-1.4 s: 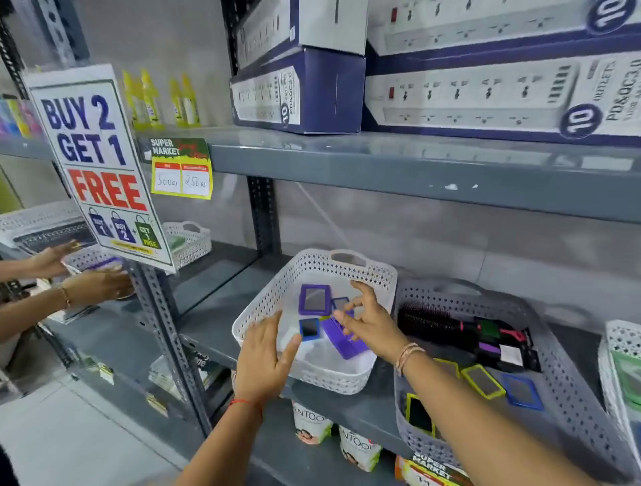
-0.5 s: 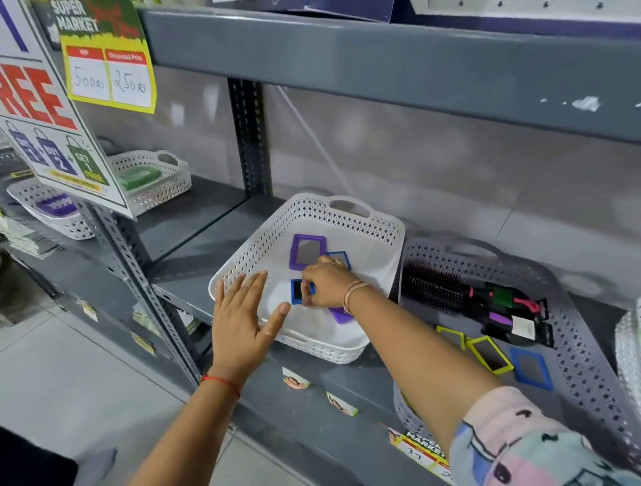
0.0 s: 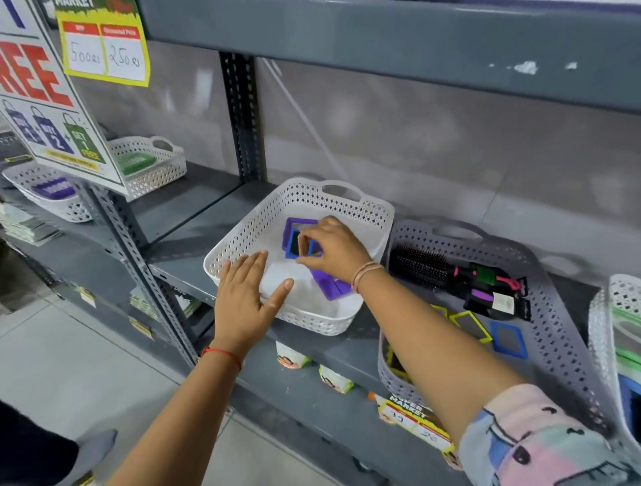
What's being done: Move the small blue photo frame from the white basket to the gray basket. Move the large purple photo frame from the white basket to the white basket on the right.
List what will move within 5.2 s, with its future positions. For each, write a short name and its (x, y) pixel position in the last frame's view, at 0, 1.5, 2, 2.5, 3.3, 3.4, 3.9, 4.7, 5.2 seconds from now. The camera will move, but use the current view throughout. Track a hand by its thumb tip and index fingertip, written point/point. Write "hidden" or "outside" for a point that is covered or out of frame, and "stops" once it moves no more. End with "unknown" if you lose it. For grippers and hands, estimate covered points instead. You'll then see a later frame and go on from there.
small blue photo frame: (298, 245) (399, 312) stops
small blue photo frame: (329, 241) (329, 241) (330, 242) (339, 245) (387, 249) (411, 265) (530, 378) (523, 390) hidden
left hand: (292, 275)/(265, 253) (293, 274)/(264, 249) (292, 270)/(266, 248) (291, 267)/(267, 247) (295, 276)/(264, 250) (297, 279)/(264, 251) (314, 285)/(276, 257) (307, 280)/(277, 254) (302, 278)/(269, 251)
right hand: (299, 260)/(307, 246) (444, 326)/(434, 281) (349, 246)/(332, 237) (348, 254)/(345, 244) (395, 274)/(391, 249) (415, 292)/(412, 267) (564, 395)/(536, 385) (561, 400)/(529, 393) (388, 285)/(369, 243)

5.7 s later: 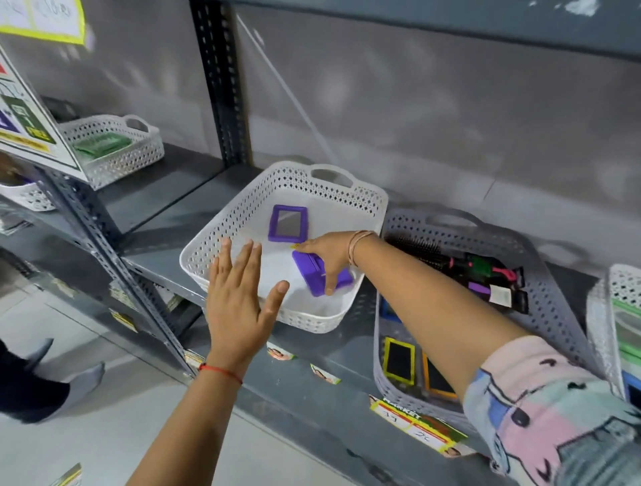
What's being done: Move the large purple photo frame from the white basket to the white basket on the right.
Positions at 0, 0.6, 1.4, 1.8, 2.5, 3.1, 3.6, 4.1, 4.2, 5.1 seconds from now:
large purple photo frame: (320, 271) (326, 268) (324, 271) (325, 268) (324, 269) (355, 240) (569, 326) outside outside outside
left hand: (286, 272)/(256, 243) (285, 268)/(256, 244) (286, 270)/(255, 244) (295, 277)/(261, 241) (294, 276)/(257, 238) (358, 303)/(318, 254) (556, 424)/(486, 334) (554, 423)/(477, 341) stops
right hand: (326, 293)/(295, 244) (322, 272)/(301, 244) (329, 290)/(311, 278) (327, 298)/(315, 253) (324, 301)/(318, 263) (349, 282)/(357, 199) (542, 368)/(554, 262) outside outside outside

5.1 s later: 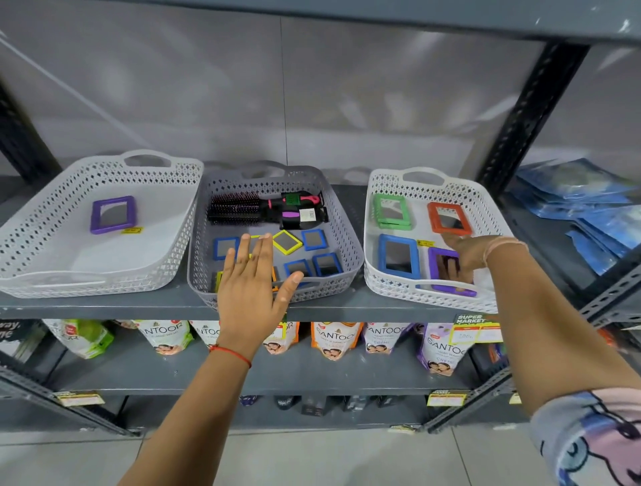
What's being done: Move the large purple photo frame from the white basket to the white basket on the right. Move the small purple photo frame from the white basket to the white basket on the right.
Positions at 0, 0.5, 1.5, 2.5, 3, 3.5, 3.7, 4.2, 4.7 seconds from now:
small purple photo frame: (113, 213) (113, 213) (113, 214) (130, 195) (256, 177) (330, 200) (380, 199) (448, 268) (451, 265)
left hand: (299, 265)/(266, 240) (254, 260)/(222, 228) (112, 249)/(84, 232) (123, 243)/(85, 222) (272, 266)/(245, 239) (302, 272)/(275, 256) (302, 270)/(275, 257) stops
right hand: (454, 276)/(444, 235) (315, 213)/(315, 162) (132, 242)/(129, 226) (137, 233)/(128, 174) (260, 220)/(262, 143) (330, 240)/(335, 167) (381, 237)/(385, 166) (465, 279)/(440, 246) (460, 285)/(445, 230)

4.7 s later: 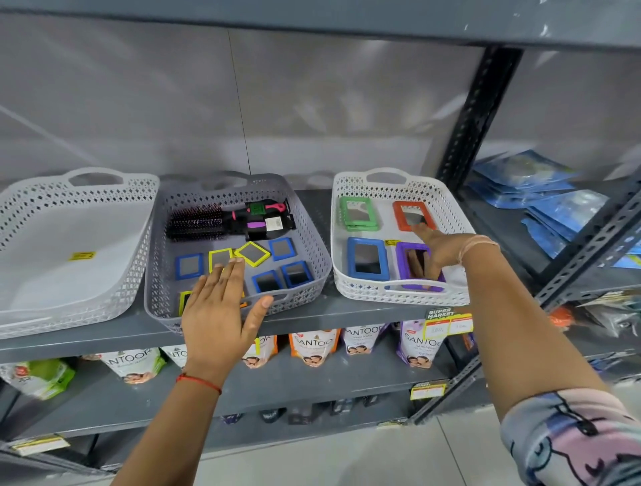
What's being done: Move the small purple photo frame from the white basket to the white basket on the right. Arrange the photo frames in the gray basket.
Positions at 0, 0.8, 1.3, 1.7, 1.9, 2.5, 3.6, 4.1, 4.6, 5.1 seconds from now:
left hand: (267, 281)/(238, 271) (266, 283)/(239, 271) (263, 284)/(237, 272) (258, 287)/(235, 270) (259, 288)/(237, 268) (258, 286)/(237, 266) (198, 275)/(180, 253) (188, 274)/(174, 255) (187, 275)/(172, 249) (190, 272)/(174, 248)
right hand: (428, 281)/(410, 228) (313, 229)/(310, 217) (272, 271)/(267, 257) (261, 260)/(252, 236) (261, 254)/(238, 236) (249, 268)/(243, 253) (263, 270)/(274, 247) (257, 267)/(268, 248) stops

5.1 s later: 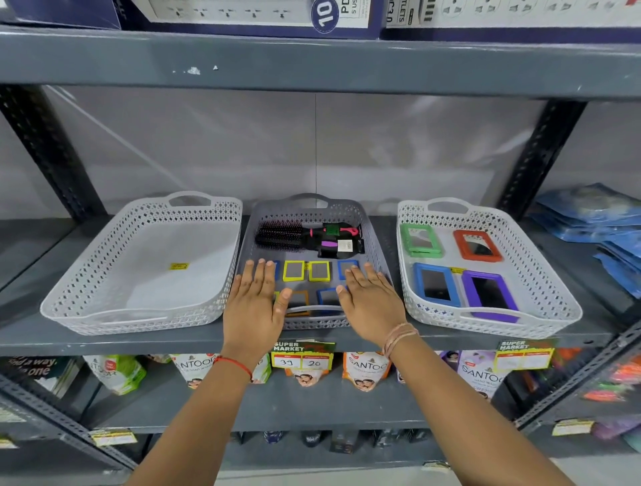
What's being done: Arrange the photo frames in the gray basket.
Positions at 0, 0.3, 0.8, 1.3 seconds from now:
left hand: (289, 286)/(266, 264) (291, 277)/(268, 251) (495, 285)/(461, 237) (485, 293)/(442, 257)
right hand: (340, 285)/(348, 266) (345, 281)/(348, 250) (493, 287)/(497, 261) (527, 289)/(515, 268)

